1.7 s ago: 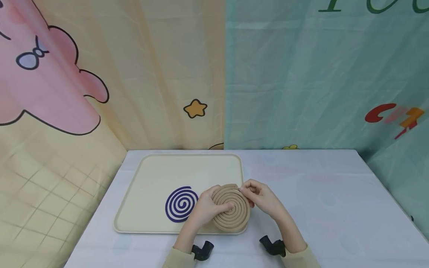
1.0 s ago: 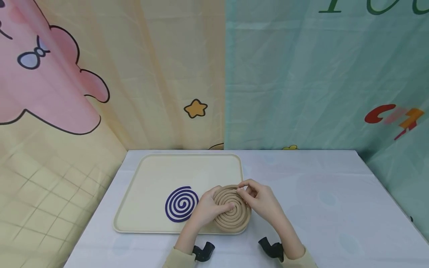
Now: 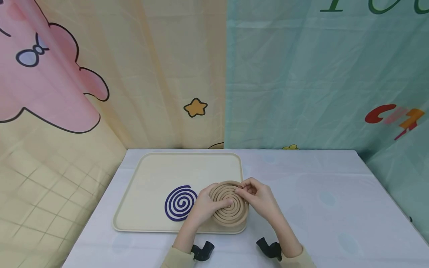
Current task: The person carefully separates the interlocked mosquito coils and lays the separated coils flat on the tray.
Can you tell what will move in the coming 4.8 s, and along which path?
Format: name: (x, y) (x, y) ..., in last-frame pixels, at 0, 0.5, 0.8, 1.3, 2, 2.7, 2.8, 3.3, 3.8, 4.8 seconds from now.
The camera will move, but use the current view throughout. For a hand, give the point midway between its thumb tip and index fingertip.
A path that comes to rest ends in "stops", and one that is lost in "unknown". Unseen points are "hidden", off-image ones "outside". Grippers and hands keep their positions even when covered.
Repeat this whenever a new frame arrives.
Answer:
tan spiral mosquito coil: (229, 204) (220, 191) (226, 204) (224, 193) (226, 201) (225, 200) (227, 203) (227, 201) (229, 203) (224, 200)
tan spiral mosquito coil: (231, 203) (223, 192) (228, 203) (226, 193) (229, 201) (229, 200) (231, 202) (230, 201) (232, 203) (229, 198)
left hand: (229, 194) (219, 184) (227, 196) (222, 187) (227, 196) (226, 192) (229, 195) (229, 194) (230, 195) (223, 184)

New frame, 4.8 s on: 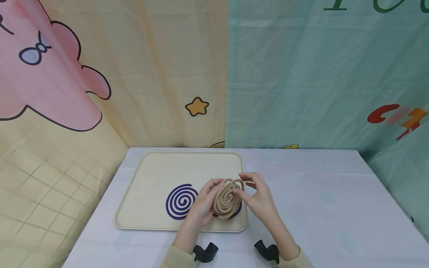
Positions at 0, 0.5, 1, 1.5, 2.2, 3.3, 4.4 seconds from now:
tan spiral mosquito coil: (226, 199) (225, 188) (233, 188) (230, 189) (226, 189) (226, 193) (214, 189)
tan spiral mosquito coil: (231, 197) (229, 188) (237, 188) (234, 189) (230, 190) (232, 192) (243, 185)
left hand: (224, 183) (220, 178) (229, 186) (226, 186) (224, 183) (223, 181) (207, 173)
right hand: (235, 185) (231, 183) (232, 182) (229, 186) (225, 191) (221, 197) (248, 173)

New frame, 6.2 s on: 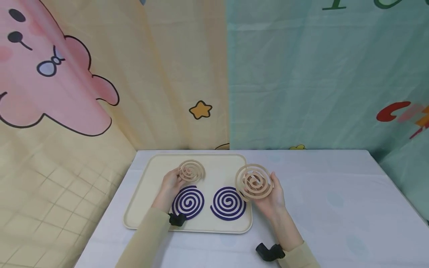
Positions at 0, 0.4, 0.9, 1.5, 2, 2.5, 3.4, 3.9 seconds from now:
tan spiral mosquito coil: (254, 182) (254, 183) (254, 182) (252, 184) (243, 177) (235, 175) (228, 170) (228, 170)
left hand: (178, 169) (180, 172) (191, 182) (193, 187) stops
right hand: (265, 171) (263, 172) (264, 171) (263, 173) (250, 168) (241, 168) (226, 176) (226, 190)

